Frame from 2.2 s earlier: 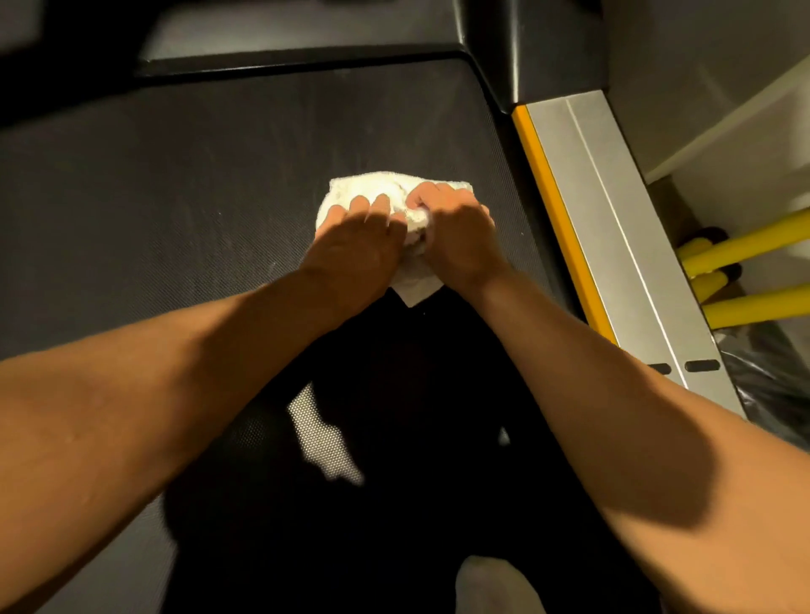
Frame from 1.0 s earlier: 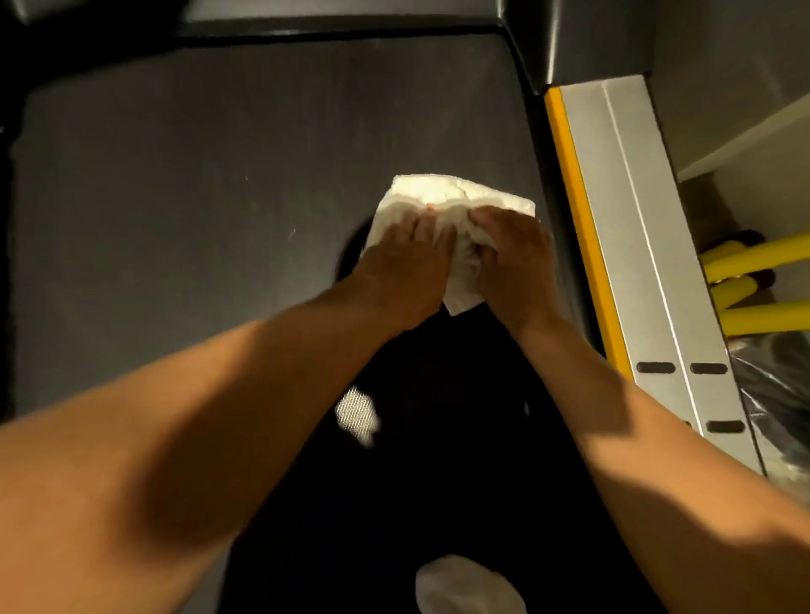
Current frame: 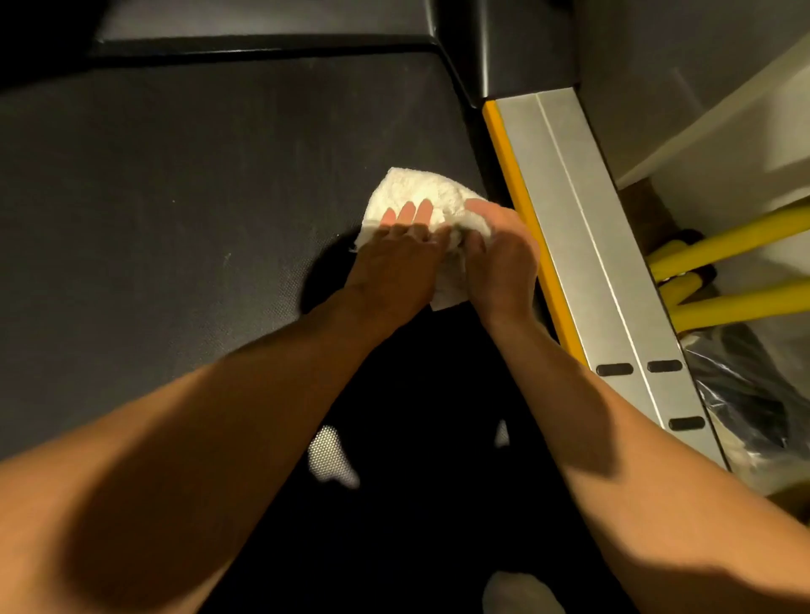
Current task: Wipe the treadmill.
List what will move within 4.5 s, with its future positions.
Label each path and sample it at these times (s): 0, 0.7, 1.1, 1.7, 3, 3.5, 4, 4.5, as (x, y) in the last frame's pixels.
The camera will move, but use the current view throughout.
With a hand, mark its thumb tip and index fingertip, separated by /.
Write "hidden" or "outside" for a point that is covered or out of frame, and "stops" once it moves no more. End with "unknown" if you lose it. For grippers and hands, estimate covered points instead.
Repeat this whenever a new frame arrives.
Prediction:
white cleaning cloth: (440, 225) (377, 280) (329, 314) (277, 327) (131, 404) (128, 404) (35, 411) outside
left hand: (435, 259)/(447, 216) (362, 319)/(360, 294) (301, 342)/(304, 321) (257, 356)/(247, 330) (100, 449)/(92, 424) (58, 424)/(63, 412) (9, 448)/outside outside
right hand: (461, 227)/(466, 222) (400, 288)/(406, 278) (349, 320)/(357, 309) (310, 320)/(302, 301) (173, 388)/(150, 371) (163, 409)/(143, 371) (82, 392)/(63, 371) (36, 426)/(2, 402)

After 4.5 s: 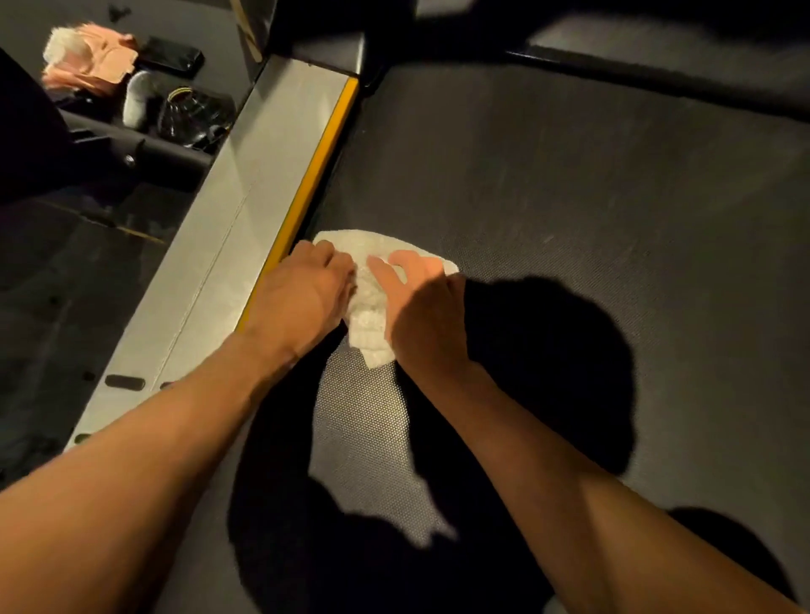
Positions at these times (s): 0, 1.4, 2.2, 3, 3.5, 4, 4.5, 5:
white cleaning cloth: (370, 285) (375, 365) (476, 376) (600, 412) (673, 449) (710, 489) (753, 547) (717, 557)
left hand: (345, 280)/(334, 271) (347, 357)/(345, 332) (466, 385)/(461, 343) (570, 409)/(569, 373) unknown
right hand: (395, 294)/(378, 267) (401, 385)/(376, 345) (499, 386)/(478, 346) (623, 417)/(612, 399) (707, 480)/(684, 434) (756, 526)/(743, 490) (808, 585)/(791, 534) (751, 571)/(725, 531)

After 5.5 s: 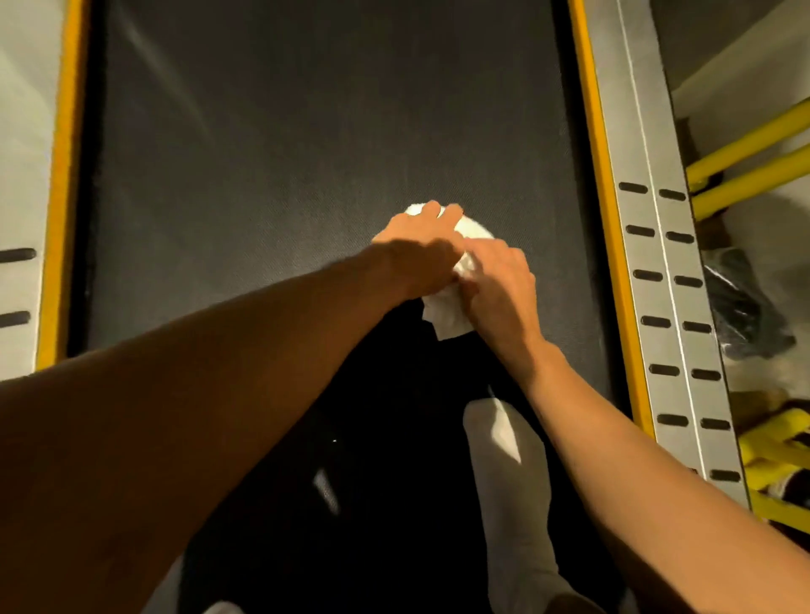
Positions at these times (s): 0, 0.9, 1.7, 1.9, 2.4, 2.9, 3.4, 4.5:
white cleaning cloth: (456, 263) (352, 291) (241, 301) (257, 327) (187, 329) (172, 347) (246, 348) (415, 354)
left hand: (456, 254)/(447, 233) (347, 284)/(342, 255) (219, 290)/(211, 270) (227, 322)/(224, 305) (157, 357)/(157, 337) (134, 348)/(132, 341) (207, 350)/(208, 343) (400, 340)/(400, 327)
right hand: (464, 272)/(453, 267) (382, 298)/(357, 279) (256, 300)/(239, 273) (265, 305)/(246, 286) (204, 317)/(183, 290) (169, 333)/(150, 316) (249, 334)/(234, 323) (439, 344)/(428, 356)

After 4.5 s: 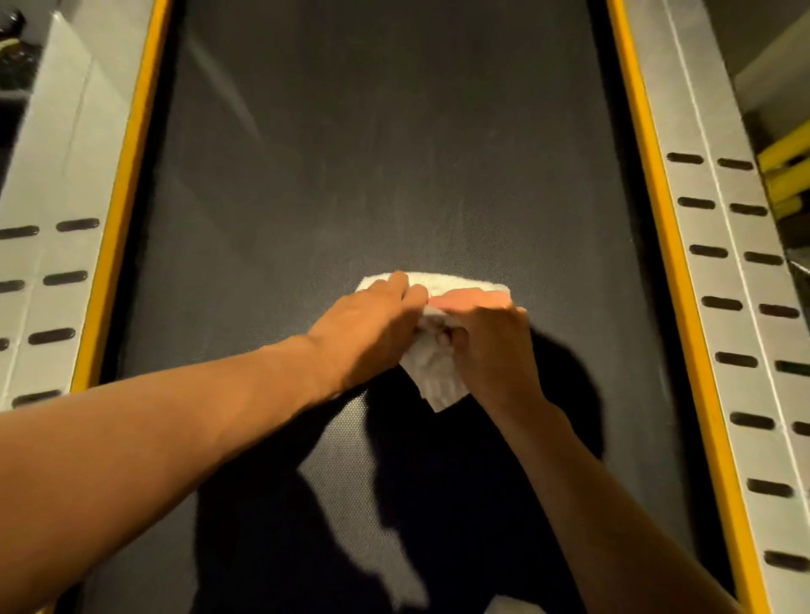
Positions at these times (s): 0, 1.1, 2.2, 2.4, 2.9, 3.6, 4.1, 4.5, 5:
white cleaning cloth: (433, 327) (576, 336) (481, 380) (438, 409) (415, 430) (325, 424) (290, 423) (255, 453) (210, 492)
left hand: (417, 310)/(419, 300) (552, 332)/(546, 322) (460, 374)/(456, 363) (415, 408)/(422, 396) (397, 421)/(411, 390) (282, 414)/(298, 388) (263, 435)/(268, 385) (227, 461)/(232, 414) (171, 500)/(173, 448)
right hand: (457, 313)/(447, 330) (598, 327)/(583, 305) (501, 372)/(492, 356) (475, 414)/(460, 399) (441, 422)/(430, 397) (336, 403)/(316, 379) (301, 415)/(278, 388) (279, 447)/(244, 421) (201, 494)/(174, 477)

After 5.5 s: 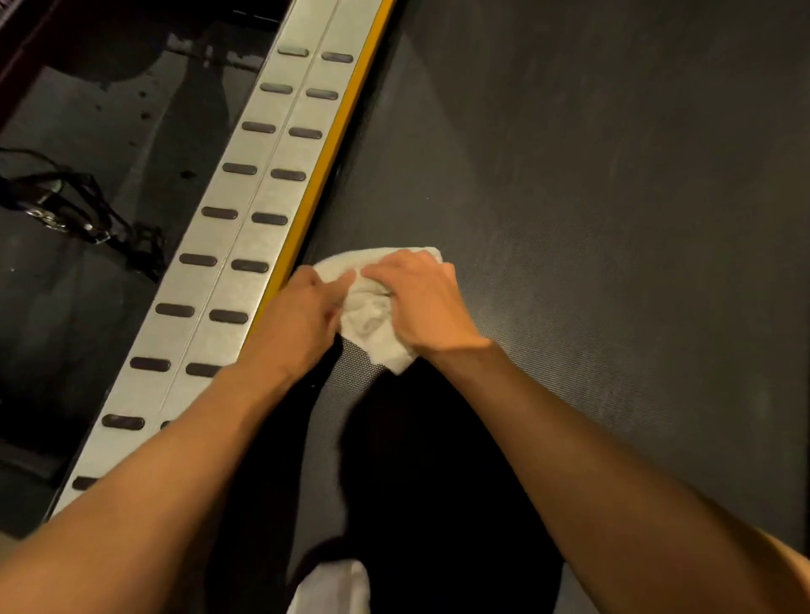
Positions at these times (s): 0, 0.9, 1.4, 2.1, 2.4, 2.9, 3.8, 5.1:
white cleaning cloth: (368, 299) (527, 331) (608, 344) (666, 418) (696, 436) (718, 482) (711, 501) (707, 474)
left hand: (348, 301)/(358, 260) (509, 331)/(513, 293) (592, 333)/(598, 305) (647, 403)/(649, 377) (682, 427)/(683, 398) (675, 472)/(702, 438) (675, 491)/(697, 457) (677, 456)/(666, 443)
right hand: (393, 293)/(363, 273) (554, 335)/(520, 306) (636, 346)/(605, 322) (707, 419)/(681, 388) (742, 460)/(723, 420) (767, 491)/(734, 453) (757, 519)/(736, 476) (743, 486)/(719, 444)

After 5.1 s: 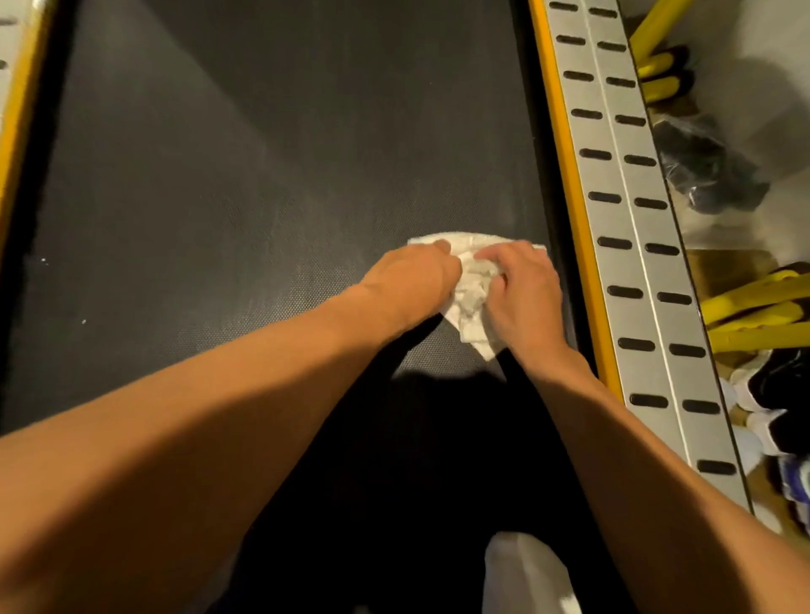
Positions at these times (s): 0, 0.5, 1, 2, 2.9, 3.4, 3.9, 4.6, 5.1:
white cleaning cloth: (472, 281) (418, 253) (373, 258) (236, 279) (110, 289) (79, 317) (101, 349) (161, 321) (207, 327)
left hand: (442, 273)/(440, 270) (389, 245)/(380, 236) (352, 252)/(353, 243) (210, 263)/(220, 262) (91, 291)/(81, 278) (65, 314)/(53, 317) (97, 359)/(81, 375) (152, 330)/(136, 314) (215, 329)/(201, 312)
right hand: (499, 280)/(475, 254) (437, 254)/(418, 227) (388, 276)/(360, 240) (260, 294)/(246, 259) (131, 298)/(108, 264) (120, 325)/(90, 310) (153, 345)/(125, 324) (190, 329)/(170, 313) (243, 340)/(217, 324)

